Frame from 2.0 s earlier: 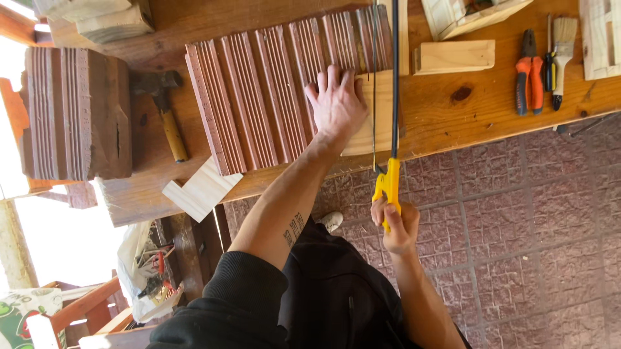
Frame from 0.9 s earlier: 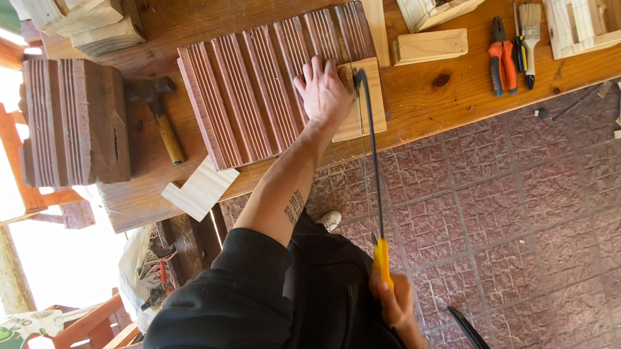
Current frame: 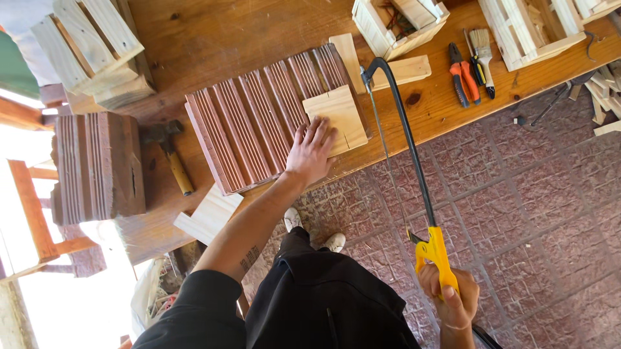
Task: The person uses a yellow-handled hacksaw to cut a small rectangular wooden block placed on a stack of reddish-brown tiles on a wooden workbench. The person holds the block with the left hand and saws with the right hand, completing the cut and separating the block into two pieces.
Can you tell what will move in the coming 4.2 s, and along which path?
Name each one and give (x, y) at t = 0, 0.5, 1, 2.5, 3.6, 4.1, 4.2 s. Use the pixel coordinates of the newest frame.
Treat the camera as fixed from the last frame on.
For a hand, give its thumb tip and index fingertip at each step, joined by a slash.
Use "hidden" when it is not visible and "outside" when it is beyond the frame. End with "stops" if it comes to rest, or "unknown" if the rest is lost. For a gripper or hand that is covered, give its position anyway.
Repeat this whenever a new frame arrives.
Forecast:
yellow-handled hacksaw: (418, 170) (401, 125) (327, 77) (294, 48) outside (294, 51) (295, 50)
small wooden block with saw cuts: (336, 121) (322, 113) (296, 97) (285, 76) (293, 76) stops
left hand: (336, 162)/(337, 128) (313, 124)/(314, 109) (277, 78)/(270, 90) (288, 105)/(277, 80) (266, 51)/(265, 61) (262, 46)/(264, 61) (261, 43)/(264, 60)
right hand: (447, 287)/(435, 297) (430, 259)/(416, 262) (362, 194)/(357, 207) (330, 121)/(335, 141) (282, 53)/(278, 48) (328, 124)/(321, 118) (328, 121)/(322, 116)

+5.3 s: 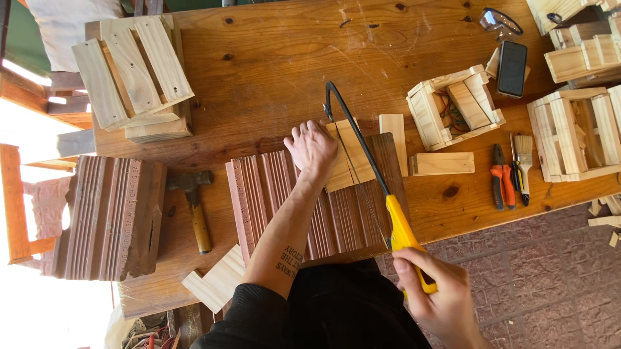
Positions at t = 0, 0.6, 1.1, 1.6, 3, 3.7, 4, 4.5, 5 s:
yellow-handled hacksaw: (377, 174) (355, 94) (381, 185) (356, 111) (353, 123) (366, 107) (366, 137) (407, 161) (396, 132)
right hand: (398, 264)/(394, 254) (364, 151)/(357, 150) (402, 276)/(396, 267) (369, 184)/(364, 179) (362, 198)/(356, 194) (369, 155)/(364, 153) (378, 213)/(384, 181) (442, 243)/(452, 211) (424, 183)/(427, 165)

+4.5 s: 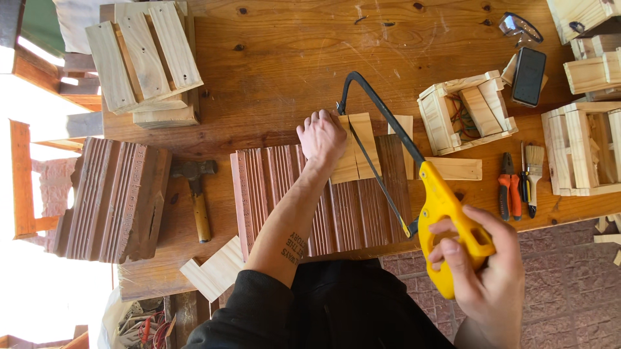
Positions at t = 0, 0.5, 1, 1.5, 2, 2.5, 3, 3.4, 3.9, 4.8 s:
yellow-handled hacksaw: (419, 163) (410, 132) (373, 105) (403, 140) (396, 151) (385, 141) (372, 109) (384, 128) (383, 127) (384, 139)
left hand: (332, 116)/(329, 123) (334, 112)/(332, 122) (337, 112)/(333, 121) (332, 114)/(331, 123) (336, 116)/(334, 126) (340, 119)/(335, 127) (339, 120)/(338, 127) (341, 119)/(337, 127) (342, 118)/(337, 126) (342, 156)/(332, 133)
right hand: (449, 250)/(463, 217) (435, 187)/(440, 169) (388, 148)/(388, 136) (432, 204)/(432, 192) (412, 214)/(411, 204) (393, 198)/(389, 191) (376, 169)/(374, 164) (394, 191)/(391, 185) (387, 194)/(382, 191) (388, 230)/(401, 205)

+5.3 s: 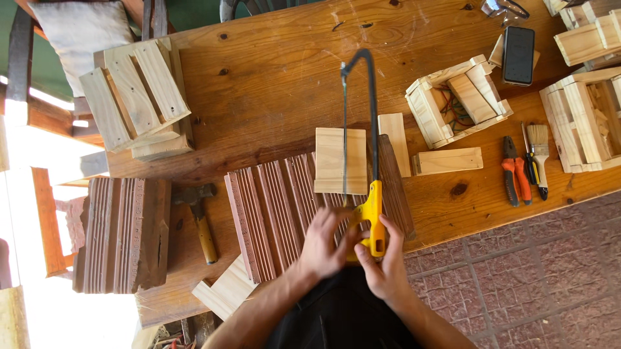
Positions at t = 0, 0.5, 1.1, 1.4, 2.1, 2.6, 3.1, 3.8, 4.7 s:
yellow-handled hacksaw: (376, 155) (339, 162) (340, 162) (345, 159) (341, 171) (328, 189) (326, 195) (336, 176) (344, 161)
left hand: (352, 226)/(352, 212) (326, 253)/(323, 243) (310, 259)/(307, 259) (324, 243)/(316, 248) (316, 260)/(309, 266) (309, 280)/(304, 282) (306, 289)/(301, 291) (314, 263)/(305, 271) (317, 247)/(309, 254)
right hand: (360, 249)/(380, 218) (340, 250)/(336, 226) (334, 208)/(356, 145) stops

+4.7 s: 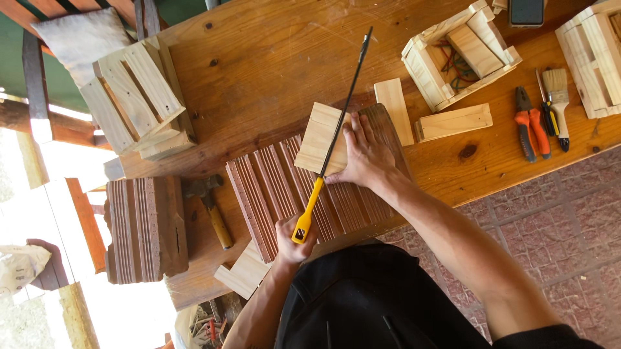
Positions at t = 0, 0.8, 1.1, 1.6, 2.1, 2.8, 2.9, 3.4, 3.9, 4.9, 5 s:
yellow-handled hacksaw: (335, 139) (338, 124) (339, 125) (337, 127) (331, 145) (339, 125) (331, 135) (326, 144) (339, 123) (311, 132) (318, 133)
left hand: (317, 226)/(310, 233) (315, 212)/(308, 223) (316, 212)/(309, 222) (315, 214)/(309, 229) (314, 230)/(309, 239) (315, 218)/(309, 225) (312, 226)/(306, 235) (306, 229)/(301, 239) (316, 211)/(310, 220) (344, 227)/(343, 237) (346, 224)/(346, 233)
right hand: (326, 184)/(347, 125) (325, 182)/(347, 124) (325, 183)/(348, 124) (325, 182)/(349, 125) (325, 184)/(348, 127) (324, 181)/(348, 125) (325, 181)/(348, 125) (323, 182)/(346, 126) (323, 182)/(347, 125) (333, 187)/(321, 133) (335, 184)/(320, 130)

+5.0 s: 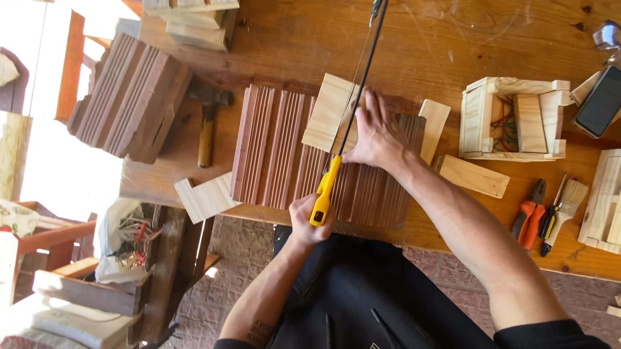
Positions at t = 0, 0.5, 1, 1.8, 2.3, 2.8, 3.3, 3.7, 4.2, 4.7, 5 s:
yellow-handled hacksaw: (355, 109) (361, 110) (361, 103) (344, 113) (342, 116) (347, 124) (364, 95) (366, 109) (380, 71) (344, 122) (373, 56)
left hand: (329, 206)/(324, 215) (329, 212)/(325, 219) (331, 203)/(325, 208) (323, 215)/(315, 223) (322, 215)/(314, 224) (326, 222)/(320, 230) (349, 184)/(335, 198) (351, 202)/(334, 218) (360, 154)/(350, 167) (332, 213)/(318, 224) (366, 126)/(355, 139)
right hand: (340, 165)/(356, 107) (341, 168)/(357, 112) (341, 165)/(358, 110) (339, 166)/(358, 110) (340, 163)/(357, 108) (339, 163)/(357, 110) (337, 160)/(357, 109) (337, 161)/(359, 109) (351, 148)/(359, 108) (333, 165)/(358, 110) (350, 151)/(360, 109)

